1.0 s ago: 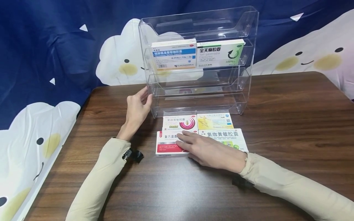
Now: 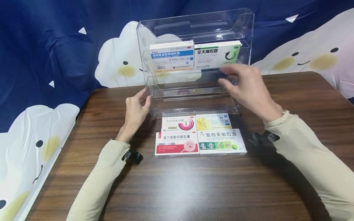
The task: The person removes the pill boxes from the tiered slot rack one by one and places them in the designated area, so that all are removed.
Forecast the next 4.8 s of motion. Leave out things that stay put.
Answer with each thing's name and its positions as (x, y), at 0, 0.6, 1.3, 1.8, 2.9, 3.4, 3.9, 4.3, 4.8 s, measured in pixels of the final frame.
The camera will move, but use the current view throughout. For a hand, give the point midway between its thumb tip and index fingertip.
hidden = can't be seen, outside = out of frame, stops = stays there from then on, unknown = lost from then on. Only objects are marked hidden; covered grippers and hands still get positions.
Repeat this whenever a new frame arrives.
white and green pill box with a curved arrow: (217, 55) (217, 55) (218, 55) (218, 53) (236, 44) (235, 72) (233, 101) (231, 115) (229, 128)
right hand: (223, 76) (243, 47) (235, 44) (236, 44) (262, 35) (265, 63) (257, 92) (253, 106) (250, 121)

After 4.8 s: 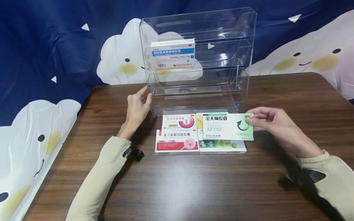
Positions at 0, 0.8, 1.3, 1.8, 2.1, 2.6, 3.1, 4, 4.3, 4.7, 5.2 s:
white and green pill box with a curved arrow: (228, 126) (224, 152) (225, 162) (225, 164) stops
right hand: (249, 119) (246, 140) (245, 149) (246, 153) (245, 156) (251, 151) (242, 166) (235, 175) (235, 145) (225, 87) (213, 64)

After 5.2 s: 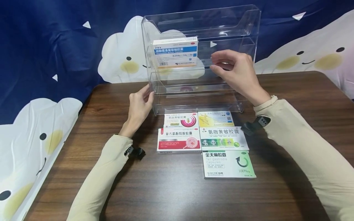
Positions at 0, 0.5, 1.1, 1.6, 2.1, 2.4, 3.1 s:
right hand: (216, 62) (212, 57) (205, 50) (202, 48) (200, 46) (199, 46) unknown

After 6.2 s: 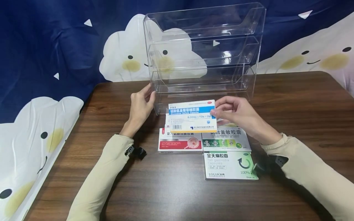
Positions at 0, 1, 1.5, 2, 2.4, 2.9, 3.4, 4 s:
white and blue pill box with an orange stripe: (192, 117) (179, 166) (178, 171) (179, 171) (180, 171) (180, 169) (182, 166) hidden
right hand: (217, 110) (200, 154) (198, 157) (188, 181) (189, 179) (190, 176) (193, 174) unknown

